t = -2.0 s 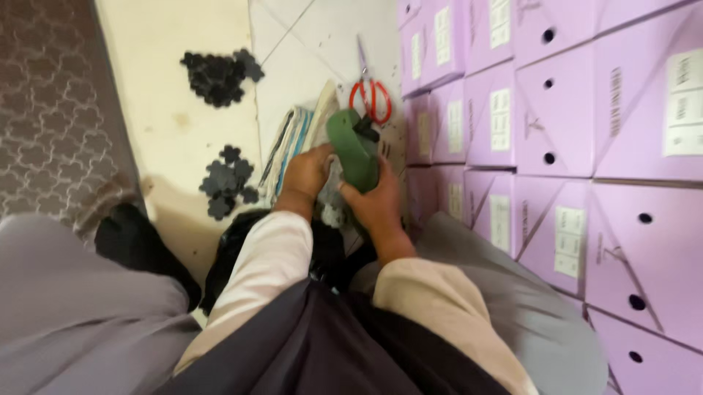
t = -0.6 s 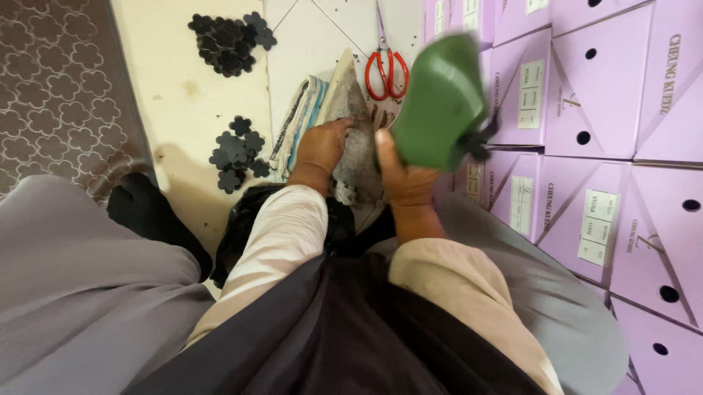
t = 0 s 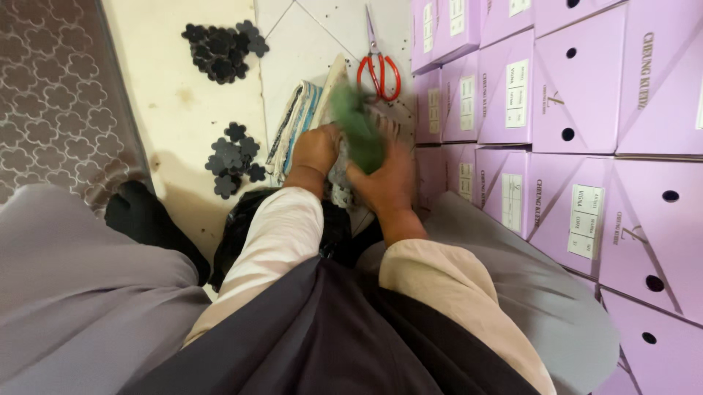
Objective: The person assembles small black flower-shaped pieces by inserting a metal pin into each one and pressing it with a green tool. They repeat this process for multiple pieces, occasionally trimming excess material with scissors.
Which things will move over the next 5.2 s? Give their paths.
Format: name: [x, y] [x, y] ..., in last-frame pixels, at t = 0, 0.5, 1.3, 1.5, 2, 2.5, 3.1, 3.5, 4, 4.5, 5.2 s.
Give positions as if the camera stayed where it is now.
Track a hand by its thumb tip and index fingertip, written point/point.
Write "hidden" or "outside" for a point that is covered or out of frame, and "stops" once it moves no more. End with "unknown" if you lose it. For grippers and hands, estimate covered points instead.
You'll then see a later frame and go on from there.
green plastic shoe last: [358, 129] [397, 154] [405, 162] stops
thin metal punch pin: hidden [339, 129] [346, 129] [346, 133] [348, 123] [353, 106] [323, 111] [356, 134] stops
black flower-shaped piece: hidden [341, 134] [335, 129] [337, 128] [341, 115] [336, 83] [309, 97] [290, 75] [209, 44] hidden hidden
left hand: [340, 131]/[336, 133] [339, 140]/[342, 119] [330, 137]/[328, 129] [334, 139]/[329, 125] [337, 122]/[334, 117] [335, 91]/[328, 88] [309, 101]/[305, 94] [293, 82]/[283, 67] [217, 44]/[212, 40] [231, 140]/[215, 131] [244, 151]/[227, 142]
right hand: [351, 159]/[385, 128] [380, 170]/[410, 158] [344, 137]/[345, 129] [347, 140]/[346, 133] [352, 132]/[352, 124] [354, 117]/[362, 108] [335, 118]/[325, 133] [354, 135]/[348, 139] stops

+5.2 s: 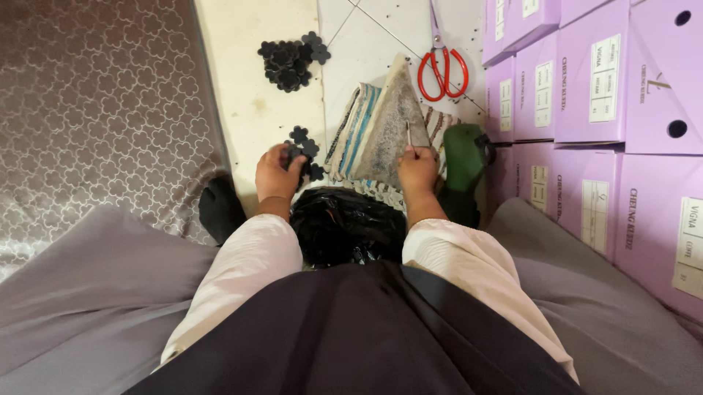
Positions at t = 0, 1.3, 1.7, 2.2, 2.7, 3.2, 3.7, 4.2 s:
black flower-shaped piece: [293, 155] [365, 129] [386, 138] [387, 135] [388, 135] [389, 134] [385, 134] hidden
left hand: [302, 155]/[289, 147] [368, 132]/[365, 128] [376, 127]/[376, 117] [383, 140]/[368, 127] [384, 139]/[369, 126] [382, 139]/[367, 126] [386, 141]/[384, 118] [395, 135]/[396, 118]
right hand: [407, 138]/[406, 144] [412, 141]/[411, 145] [412, 151]/[420, 144] [416, 135]/[417, 131] [405, 140]/[405, 138] [401, 137]/[402, 133] [396, 134]/[398, 130] [395, 135]/[395, 130]

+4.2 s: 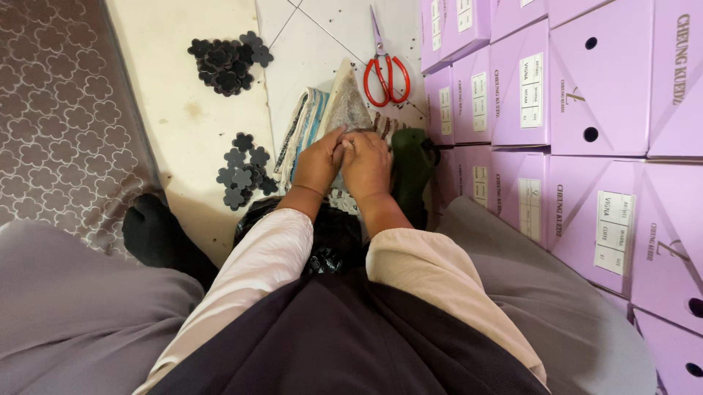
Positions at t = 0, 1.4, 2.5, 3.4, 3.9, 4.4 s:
green plastic shoe last: [411, 169] [396, 121] [397, 124] [367, 127] [362, 138] [360, 135]
right hand: [345, 144]/[344, 139] [376, 151]/[397, 135] [357, 156]/[389, 128] [356, 167]/[389, 131] [356, 179]/[384, 148] [354, 172]/[383, 139]

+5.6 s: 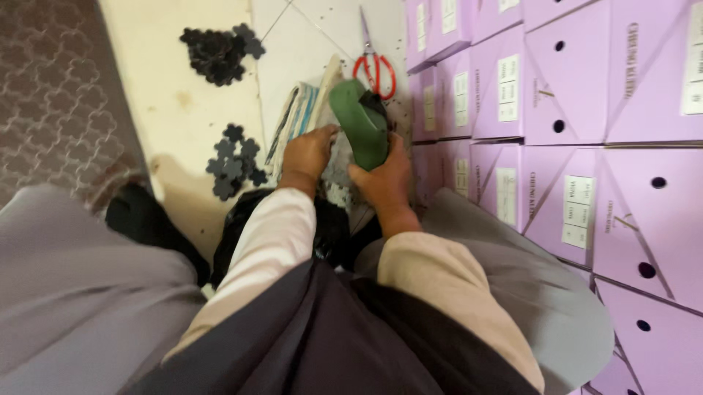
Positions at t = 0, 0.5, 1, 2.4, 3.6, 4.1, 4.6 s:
green plastic shoe last: [359, 125] [363, 133] [400, 159] stops
thin metal punch pin: hidden hidden hidden [364, 109] [349, 131] [345, 132] [345, 137]
black flower-shaped piece: hidden hidden [327, 137] [346, 86] [230, 68] hidden hidden
left hand: [333, 134]/[338, 127] [330, 135]/[336, 129] [329, 145]/[328, 120] [344, 91]/[337, 82] [239, 61]/[232, 54] [210, 144]/[200, 134] [222, 143]/[210, 137]
right hand: [350, 162]/[381, 133] [352, 170]/[383, 147] [391, 165]/[424, 150] [365, 117]/[371, 110] [349, 137]/[342, 145] [345, 138]/[339, 145] [341, 142]/[340, 147]

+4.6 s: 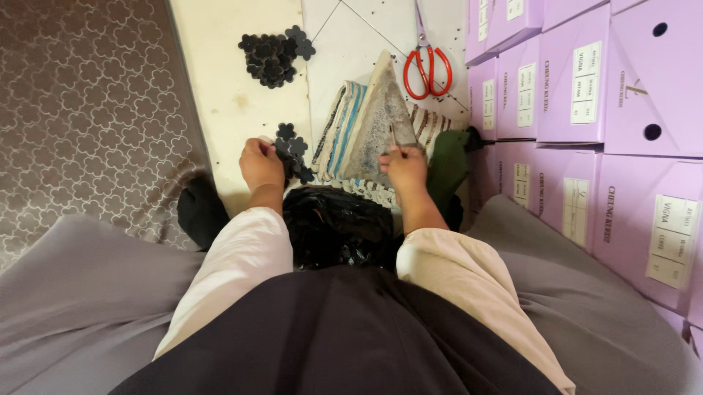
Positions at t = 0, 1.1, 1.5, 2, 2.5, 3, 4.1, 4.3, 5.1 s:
left hand: [277, 144]/[266, 139] [371, 141]/[374, 134] [377, 136]/[356, 122] [369, 124]/[358, 116] [373, 135]/[368, 127] [375, 133]/[352, 117] [375, 136]/[374, 132] [376, 135]/[375, 132] [358, 131]/[351, 114]
right hand: [391, 143]/[390, 148] [395, 153]/[395, 158] [399, 135]/[402, 133] [411, 135]/[409, 133] [400, 135]/[399, 134] [396, 136]/[397, 132] [393, 136]/[393, 130] [393, 136]/[393, 130] [392, 129]/[394, 125]

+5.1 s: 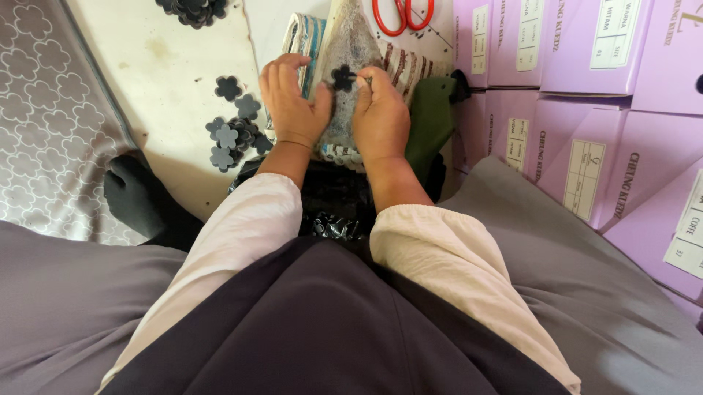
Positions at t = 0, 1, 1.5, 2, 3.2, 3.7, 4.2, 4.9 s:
green plastic shoe last: [431, 123] [429, 112] [428, 111] [413, 22] [416, 66] [389, 51] [364, 62] [376, 47]
left hand: [319, 83]/[307, 61] [352, 78]/[351, 70] [355, 75]/[350, 70] [355, 70]/[352, 65] [348, 75]/[356, 59] [350, 74]/[354, 64] [344, 71]/[346, 70] [343, 74]/[351, 67]
right hand: [360, 79]/[363, 73] [432, 115]/[465, 133] [403, 121]/[440, 115] [371, 76]/[451, 37] [383, 93]/[422, 73] [363, 94]/[423, 54] [353, 109]/[393, 68] [357, 93]/[409, 40]

